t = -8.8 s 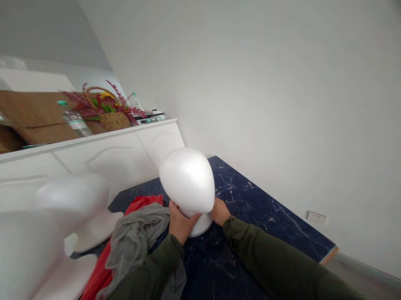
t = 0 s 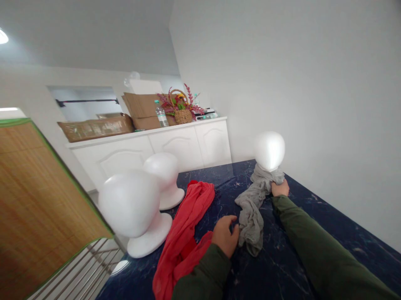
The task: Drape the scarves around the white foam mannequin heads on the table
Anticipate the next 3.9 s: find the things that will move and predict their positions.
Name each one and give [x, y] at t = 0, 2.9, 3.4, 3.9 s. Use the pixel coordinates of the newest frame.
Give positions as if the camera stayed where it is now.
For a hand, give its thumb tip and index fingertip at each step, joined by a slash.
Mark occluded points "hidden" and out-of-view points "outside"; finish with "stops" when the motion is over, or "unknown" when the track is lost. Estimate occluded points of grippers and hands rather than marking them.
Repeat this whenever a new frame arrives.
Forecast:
white foam mannequin head: [135, 210] [198, 204] [217, 211] [221, 222]
coral pink scarf: [183, 233] hidden hidden outside
left hand: [234, 225]/[235, 218] [208, 238]/[199, 218] [233, 248]/[221, 222] outside

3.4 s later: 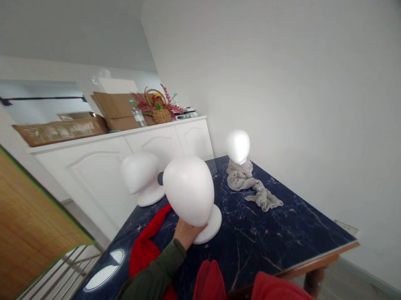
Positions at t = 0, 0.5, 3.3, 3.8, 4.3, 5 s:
coral pink scarf: hidden outside [186, 241] [184, 247] [185, 247] [185, 243]
left hand: [204, 224]/[195, 206] outside/[209, 267] [180, 228]/[184, 215] [190, 235]/[193, 219] [191, 236]/[194, 221] [190, 244]/[194, 227]

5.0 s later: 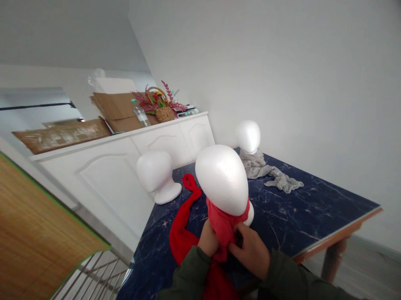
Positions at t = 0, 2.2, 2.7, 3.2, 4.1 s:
white foam mannequin head: [223, 186] [269, 148] stops
coral pink scarf: [224, 225] [269, 172] stops
bright red scarf: [180, 233] [186, 212] [197, 221] [232, 216] [252, 191]
left hand: [230, 225]/[230, 210] [196, 211]/[190, 204] [194, 217]/[195, 206] [183, 205]/[181, 203] [172, 189]/[157, 190]
right hand: [232, 243]/[233, 238] [285, 171]/[288, 168] [259, 188]/[256, 189] [223, 202]/[219, 206] [243, 178]/[245, 183]

